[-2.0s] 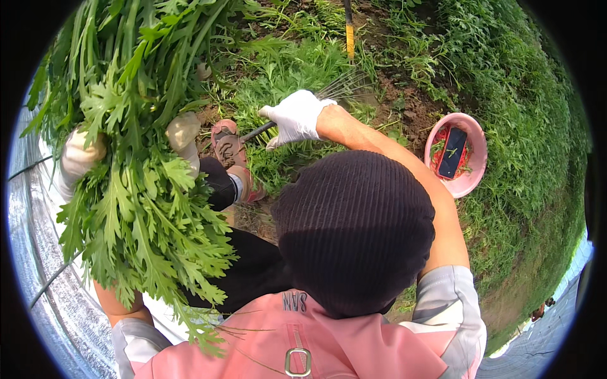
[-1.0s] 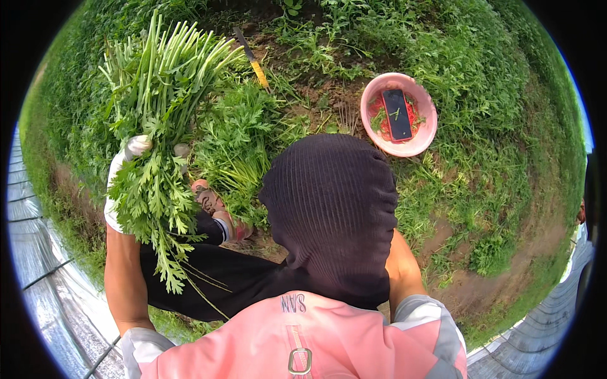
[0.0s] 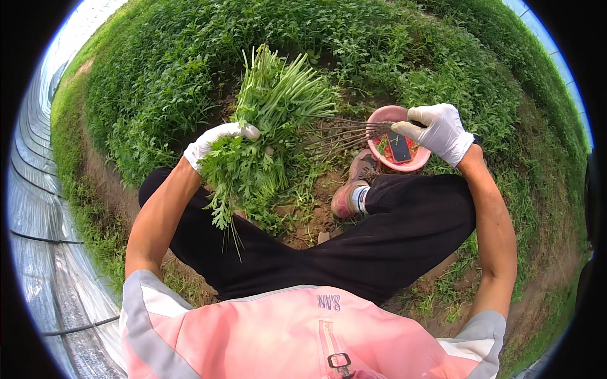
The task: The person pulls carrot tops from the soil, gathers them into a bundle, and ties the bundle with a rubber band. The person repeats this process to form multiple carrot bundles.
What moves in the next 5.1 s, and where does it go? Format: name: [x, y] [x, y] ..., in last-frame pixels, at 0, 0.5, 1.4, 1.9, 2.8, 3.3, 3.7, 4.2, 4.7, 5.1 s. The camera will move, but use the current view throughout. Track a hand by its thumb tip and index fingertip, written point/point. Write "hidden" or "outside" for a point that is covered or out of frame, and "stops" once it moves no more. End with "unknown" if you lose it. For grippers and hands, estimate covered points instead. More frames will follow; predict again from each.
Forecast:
bundle of leafy green stalks: [263, 128] [239, 126] [241, 115] [249, 105] [242, 108] [245, 114] [240, 114] [254, 121] [251, 126] [237, 121]
wire hand rake: [365, 131] [337, 106] [298, 96] [338, 83] [335, 76] [310, 101] [332, 86] [321, 102] [321, 116] [343, 121]
red rubber band: hidden hidden hidden [232, 83] [223, 90] [227, 95] hidden hidden hidden hidden
left hand: [249, 134]/[261, 132] [227, 136]/[234, 138] [233, 137]/[232, 120] [219, 108]/[224, 93] [214, 110]/[221, 96] [222, 123]/[224, 101] [239, 131]/[238, 125] [247, 132]/[249, 133] [243, 126]/[254, 128] [234, 122]/[239, 127]
right hand: [395, 127]/[403, 122] [360, 103]/[377, 110] [322, 89]/[342, 96] [349, 78]/[367, 98] [355, 76]/[365, 99] [336, 84]/[348, 103] [355, 80]/[363, 102] [348, 87]/[359, 105] [347, 111]/[362, 105] [366, 114]/[372, 107]

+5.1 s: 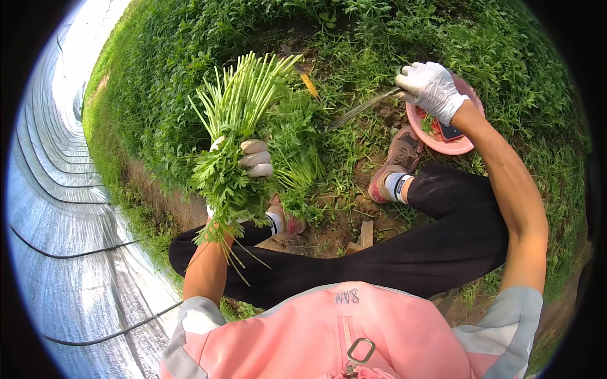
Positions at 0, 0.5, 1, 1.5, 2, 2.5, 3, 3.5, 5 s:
bundle of leafy green stalks: [235, 140] [251, 151] [257, 160] [269, 156] [277, 160] [265, 131] [263, 132] [257, 127] [244, 127]
wire hand rake: [373, 102] [396, 78] [381, 90] [348, 111] [367, 84] [368, 76] [401, 73] [390, 63] [337, 102]
red rubber band: hidden hidden hidden hidden hidden [243, 122] [238, 119] [234, 118] [218, 111]
left hand: [232, 142]/[238, 147] [251, 155]/[256, 160] [246, 160]/[257, 173] [257, 164]/[269, 160] [269, 180]/[275, 153] [239, 144]/[244, 125] [235, 137]/[238, 128] [228, 133]/[235, 117] [226, 145]/[218, 126]
right hand: [401, 90]/[406, 80] [424, 74]/[436, 69] [410, 86]/[428, 82] [384, 92]/[410, 95] [393, 87]/[419, 93] [387, 80]/[415, 97] [407, 75]/[426, 94] [405, 71]/[421, 91] [360, 101]/[386, 115]

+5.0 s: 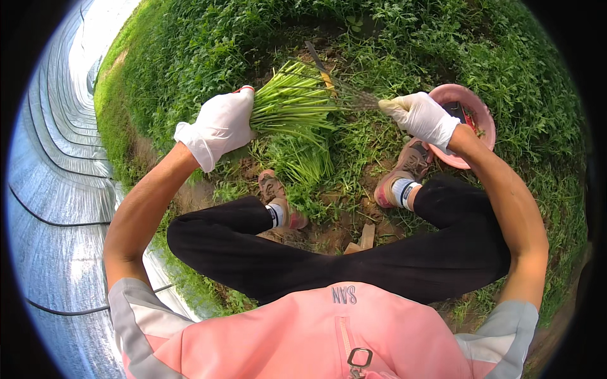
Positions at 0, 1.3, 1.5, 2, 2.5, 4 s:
bundle of leafy green stalks: [268, 109] [270, 131] [255, 128] [266, 157] [311, 178] [312, 189]
wire hand rake: [362, 100] [426, 100] [393, 115] [403, 130] hidden hidden
left hand: [247, 123]/[242, 104] [257, 149]/[267, 133] [242, 134]/[254, 138] [253, 172]/[266, 167] [299, 191]/[310, 192] [304, 204]/[320, 189]
right hand: [385, 102]/[407, 121] [433, 102]/[449, 117] [415, 114]/[433, 121] [414, 139]/[422, 147] [359, 141]/[355, 134] [360, 148]/[355, 144]

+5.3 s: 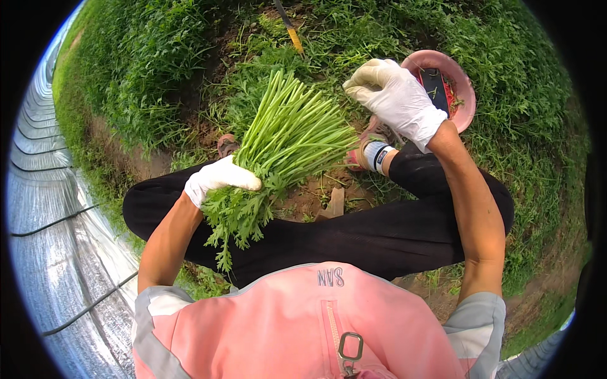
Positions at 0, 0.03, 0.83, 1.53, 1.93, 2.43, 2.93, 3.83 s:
bundle of leafy green stalks: [268, 161] [268, 161] [272, 167] [263, 167] [266, 167] [234, 145] [231, 146] [250, 139]
left hand: [254, 188]/[273, 155] [256, 188]/[274, 155] [257, 196]/[281, 158] [241, 202]/[272, 163] [245, 200]/[274, 162] [204, 162]/[240, 147] [196, 163]/[236, 152] [228, 138]/[265, 143]
right hand: [364, 80]/[362, 75] [350, 92]/[348, 88] [387, 56]/[380, 41] [329, 108]/[315, 99] [319, 123]/[307, 95] [329, 105]/[327, 105] [364, 79]/[364, 75] [309, 98]/[313, 95]

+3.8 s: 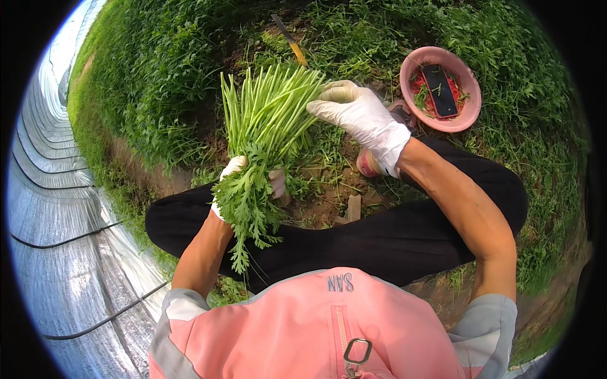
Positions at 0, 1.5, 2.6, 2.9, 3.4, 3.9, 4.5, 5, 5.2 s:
bundle of leafy green stalks: [258, 152] [255, 144] [339, 133] [342, 70] [342, 48] [294, 110] [274, 98] [279, 93] [275, 92]
red rubber band: hidden hidden hidden [212, 99] [234, 110] hidden hidden hidden hidden
left hand: [238, 152]/[272, 154] [235, 145]/[268, 147] [334, 189]/[339, 130] [231, 110]/[238, 77] [248, 119]/[266, 103] [264, 92]/[318, 104] [283, 102]/[293, 102] [290, 99]/[301, 99] [286, 97]/[294, 97]
right hand: [309, 108]/[314, 106] [348, 89]/[342, 90] [319, 91]/[318, 48] [340, 30]/[341, 17] [331, 22]/[336, 13] [286, 135]/[266, 121] [278, 165]/[266, 128] [293, 138]/[282, 134] [298, 138]/[289, 135]

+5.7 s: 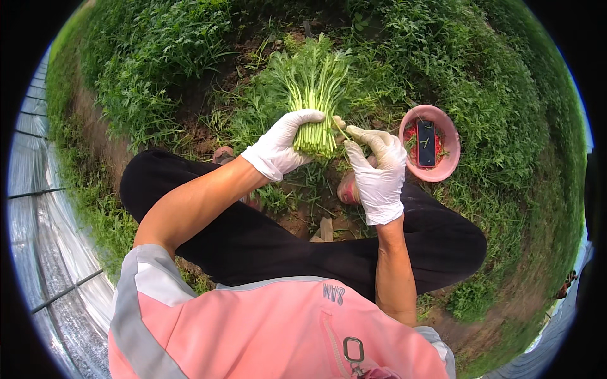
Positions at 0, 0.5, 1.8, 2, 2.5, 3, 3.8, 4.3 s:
bundle of leafy green stalks: [315, 104] [309, 107] [301, 103] [303, 106] [312, 109] [309, 107] [301, 107] [301, 111]
left hand: [321, 114]/[332, 114] [318, 121]/[333, 121] [307, 119]/[322, 119] [307, 120]/[327, 119] [311, 131]/[325, 133] [302, 129]/[322, 133] [296, 125]/[310, 129] [294, 131]/[317, 130]
right hand: [347, 144]/[353, 132] [328, 143]/[332, 130] [392, 125]/[406, 114] [350, 136]/[351, 131] [375, 92]/[375, 96] [349, 100]/[358, 94] [393, 104]/[384, 108] [364, 108]/[366, 114]

